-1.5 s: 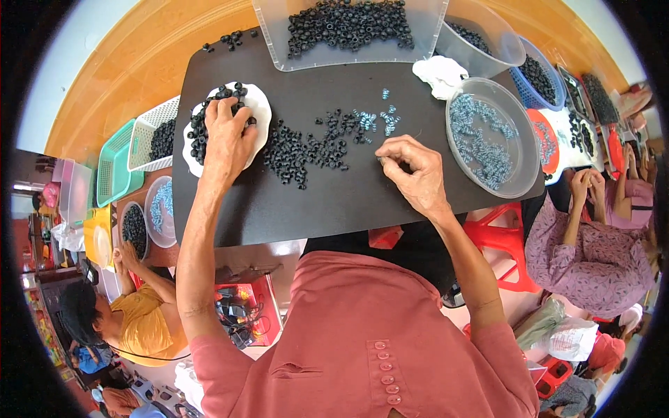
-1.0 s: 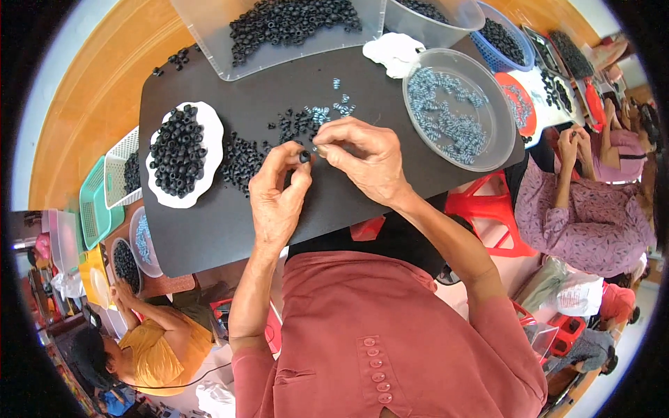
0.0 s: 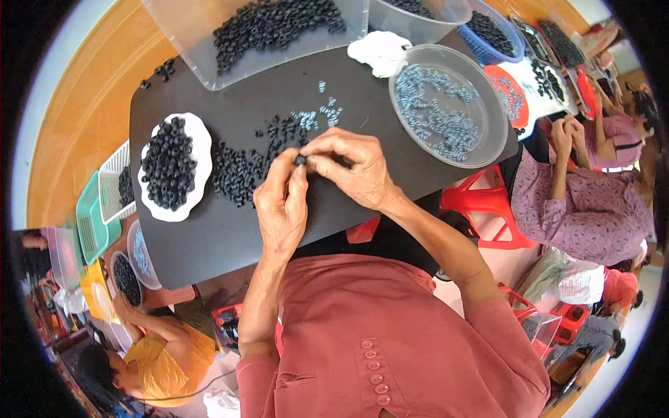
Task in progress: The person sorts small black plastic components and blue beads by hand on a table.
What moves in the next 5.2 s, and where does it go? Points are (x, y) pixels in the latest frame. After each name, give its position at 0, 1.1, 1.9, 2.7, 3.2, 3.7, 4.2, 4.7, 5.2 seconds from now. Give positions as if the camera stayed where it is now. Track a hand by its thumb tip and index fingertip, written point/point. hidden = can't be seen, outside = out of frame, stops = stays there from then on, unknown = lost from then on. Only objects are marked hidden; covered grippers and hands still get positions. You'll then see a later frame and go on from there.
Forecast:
black plastic cap: (300, 160) (305, 188) (316, 187) (305, 185) (304, 181) (303, 183) (306, 182) (307, 176) (311, 177)
left hand: (301, 169)/(295, 153) (303, 192)/(306, 185) (315, 193)/(316, 184) (307, 190)/(310, 181) (301, 187)/(304, 177) (302, 189)/(304, 177) (304, 186)/(306, 175) (303, 180)/(308, 168) (307, 181)/(311, 171)
right hand: (314, 161)/(306, 152) (401, 94)/(400, 89) (278, 110)/(273, 106) (291, 127)/(283, 123) (323, 170)/(312, 165) (313, 179)/(304, 173) (314, 181)/(301, 174) (317, 186)/(304, 167) (315, 184)/(308, 166)

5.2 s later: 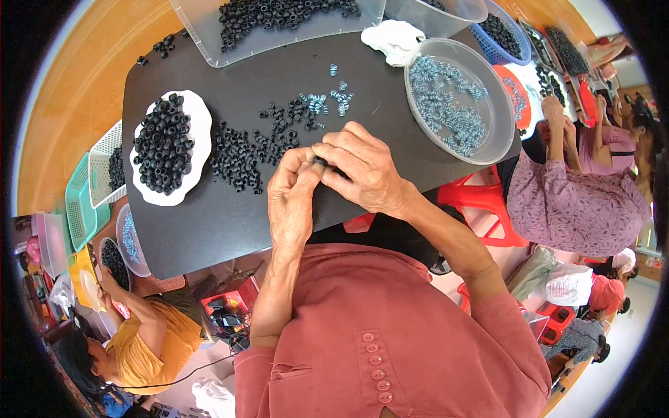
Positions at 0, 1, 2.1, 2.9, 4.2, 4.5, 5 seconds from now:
left hand: (315, 166)/(320, 155) (311, 156)/(318, 151) (308, 176)/(311, 166) (310, 174)/(311, 164) (292, 96)/(294, 85) (292, 97)/(291, 92) (336, 158)/(337, 148)
right hand: (323, 169)/(319, 150) (318, 163)/(314, 144) (335, 34)/(329, 25) (326, 114)/(319, 105) (349, 146)/(347, 136) (349, 145)/(347, 130) (350, 160)/(347, 147)

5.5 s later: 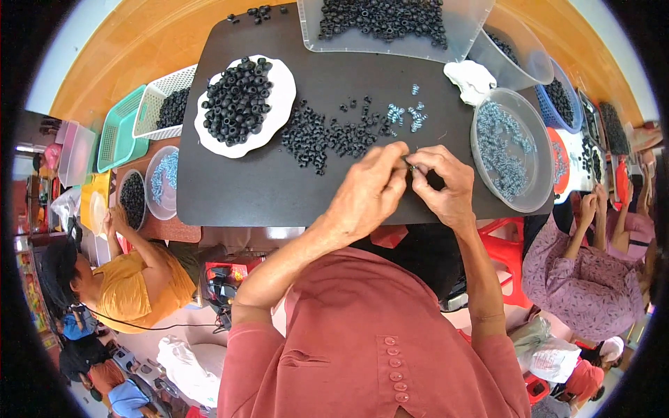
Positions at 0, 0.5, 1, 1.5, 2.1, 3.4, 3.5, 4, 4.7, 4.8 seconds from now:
black plastic cap: hidden hidden (296, 107) (394, 155) (397, 154) hidden hidden hidden hidden hidden
left hand: (397, 170)/(402, 152) (261, 111)/(270, 93) (293, 117)/(297, 102) (391, 164)/(391, 148) (397, 163)/(400, 149) (274, 42)/(275, 34) (262, 35)/(263, 30) (209, 89)/(198, 75) (206, 118)/(215, 112) (209, 115)/(216, 110)
right hand: (415, 171)/(414, 161) (419, 169)/(417, 159) (422, 167)/(420, 157) (411, 158)/(413, 149) (407, 160)/(409, 151) (419, 162)/(420, 150) (419, 160)/(420, 148) stops

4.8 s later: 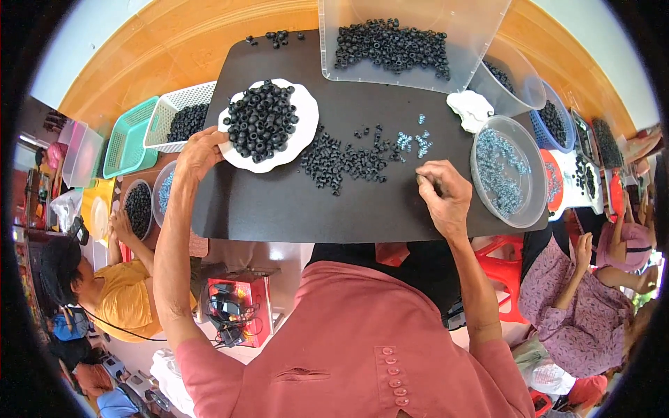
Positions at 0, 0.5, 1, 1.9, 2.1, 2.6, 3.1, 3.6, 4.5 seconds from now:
white scalloped plate: (268, 125) (266, 119) (323, 114) (370, 79) (369, 78) (373, 61) (391, 44) (284, 49) (241, 128)
heap of black plastic caps: (260, 121) (260, 113) (319, 105) (371, 77) (375, 87) (386, 99) (387, 112) stops
left hand: (224, 133)/(230, 128) (219, 130)/(226, 120) (270, 105)/(280, 99) (330, 66)/(335, 61) (330, 65)/(334, 62) (332, 55)/(334, 53) (348, 40)/(350, 30) (227, 68)/(229, 55) (200, 128)/(202, 130)
right hand: (421, 180)/(423, 172) (418, 179)/(419, 172) (416, 181)/(417, 175) (412, 185)/(413, 177) (411, 185)/(411, 177) (410, 185)/(410, 177) (411, 185)/(411, 177) (413, 183)/(412, 176) (414, 180)/(414, 172)

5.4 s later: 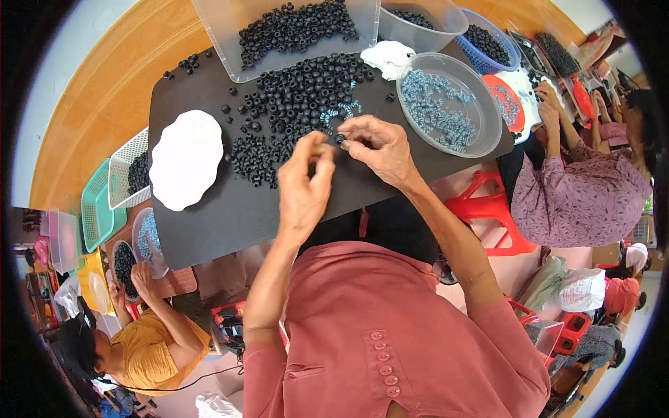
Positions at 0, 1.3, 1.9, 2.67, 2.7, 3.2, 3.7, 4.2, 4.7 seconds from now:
black plastic cap: (340, 138) (313, 175) (317, 175) (315, 165) (316, 165) (325, 155) (329, 153) (336, 151) (341, 155)
left hand: (326, 153)/(322, 137) (314, 180)/(312, 170) (319, 179)/(318, 171) (315, 170)/(315, 161) (315, 171)/(315, 161) (322, 161)/(324, 151) (330, 162)/(329, 152) (334, 156)/(340, 147) (332, 159)/(343, 152)
right hand: (345, 146)/(342, 132) (338, 139)/(332, 127) (336, 142)/(330, 131) (340, 147)/(330, 136) (342, 148)/(332, 137) (334, 152)/(328, 145) (342, 151)/(337, 145) (344, 155)/(337, 138) (343, 166)/(340, 143)

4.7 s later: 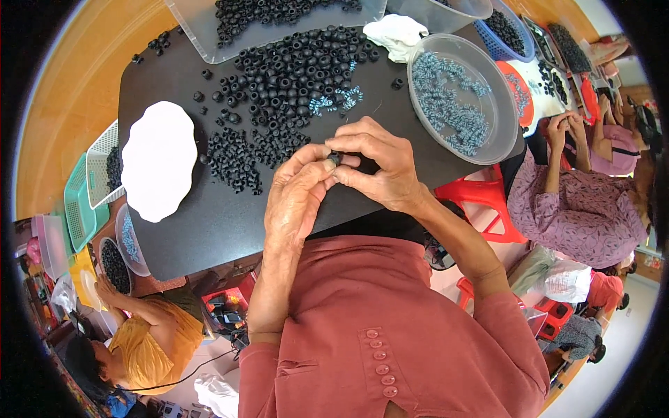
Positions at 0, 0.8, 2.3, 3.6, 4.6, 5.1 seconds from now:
black plastic cap: (334, 158) (323, 173) hidden hidden hidden hidden
black plastic cap: hidden hidden hidden (329, 153) (328, 168) (323, 164)
left hand: (324, 162)/(336, 153) (306, 173)/(318, 165) (312, 178)/(324, 174) (315, 153)/(333, 147) (322, 172)/(329, 161) (317, 171)/(325, 157)
right hand: (336, 169)/(334, 145) (320, 184)/(318, 158) (325, 123)/(313, 113) (334, 166)/(328, 144) (364, 109)/(352, 99) (362, 131)/(356, 117)

